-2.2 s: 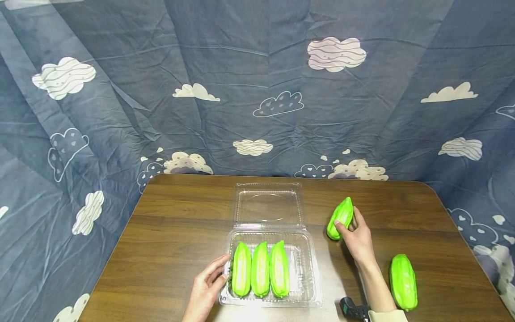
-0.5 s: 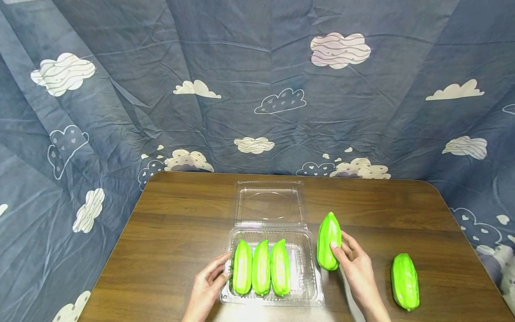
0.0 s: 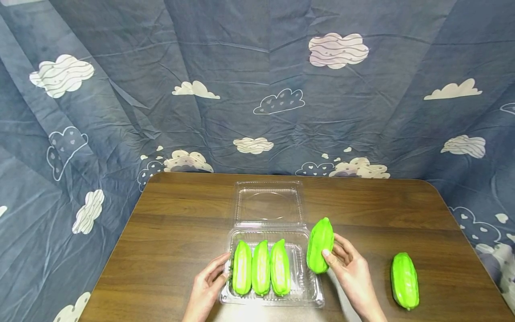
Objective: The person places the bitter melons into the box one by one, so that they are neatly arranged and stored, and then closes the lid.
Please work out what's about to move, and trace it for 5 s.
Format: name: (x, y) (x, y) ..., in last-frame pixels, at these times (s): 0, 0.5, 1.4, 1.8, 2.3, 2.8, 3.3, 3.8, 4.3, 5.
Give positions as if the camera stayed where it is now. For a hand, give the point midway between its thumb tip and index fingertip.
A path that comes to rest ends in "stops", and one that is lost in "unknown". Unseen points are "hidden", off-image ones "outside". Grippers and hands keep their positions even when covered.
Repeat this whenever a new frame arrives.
green bitter melon: (320, 245) (312, 251) (305, 263) (303, 263) (299, 265) stops
right hand: (333, 240) (326, 246) (315, 255) (312, 255) (307, 257) (307, 255) (306, 256) (311, 253) (333, 258) (374, 264)

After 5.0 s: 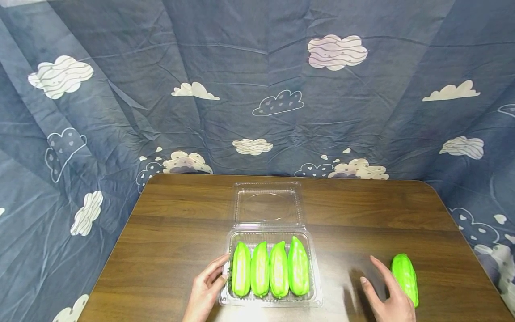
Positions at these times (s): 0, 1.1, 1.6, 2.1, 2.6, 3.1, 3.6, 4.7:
green bitter melon: (405, 280) (402, 278) (392, 276) (373, 270) (358, 264) (345, 258) (324, 257) (279, 265)
right hand: (374, 265) (413, 269) (404, 269) (384, 263) (369, 258) (359, 254) (337, 255) (290, 259)

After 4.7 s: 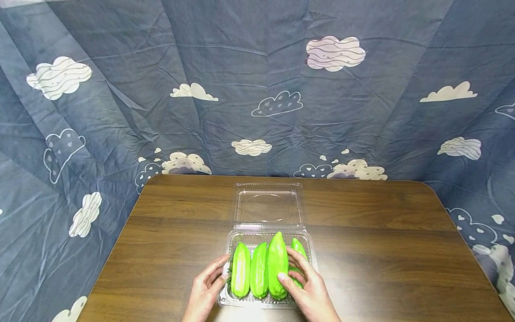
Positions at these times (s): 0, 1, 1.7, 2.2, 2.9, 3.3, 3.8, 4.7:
green bitter melon: (278, 266) (251, 265) stops
right hand: (289, 259) (262, 254) (258, 252) (260, 252) (293, 237) (311, 222) (315, 208) (309, 204)

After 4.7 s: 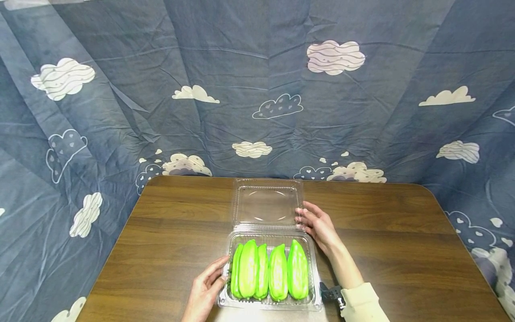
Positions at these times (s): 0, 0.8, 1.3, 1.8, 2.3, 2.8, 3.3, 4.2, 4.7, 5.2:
clear plastic clamshell box lid: (268, 203) (270, 196) (273, 201) (273, 211) (272, 229) (271, 250) (271, 259) (271, 266) stops
right hand: (309, 206) (313, 202) (317, 208) (318, 218) (318, 229) (318, 247) (318, 260) (319, 266) stops

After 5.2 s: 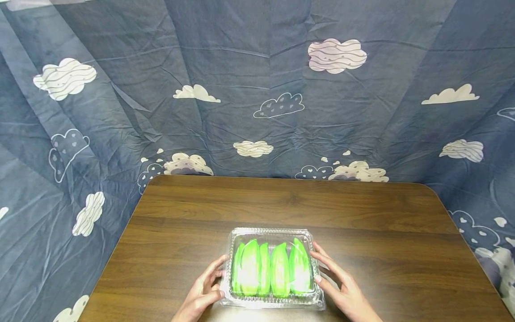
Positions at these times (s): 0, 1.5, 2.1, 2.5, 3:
right hand: (320, 264) (325, 277) stops

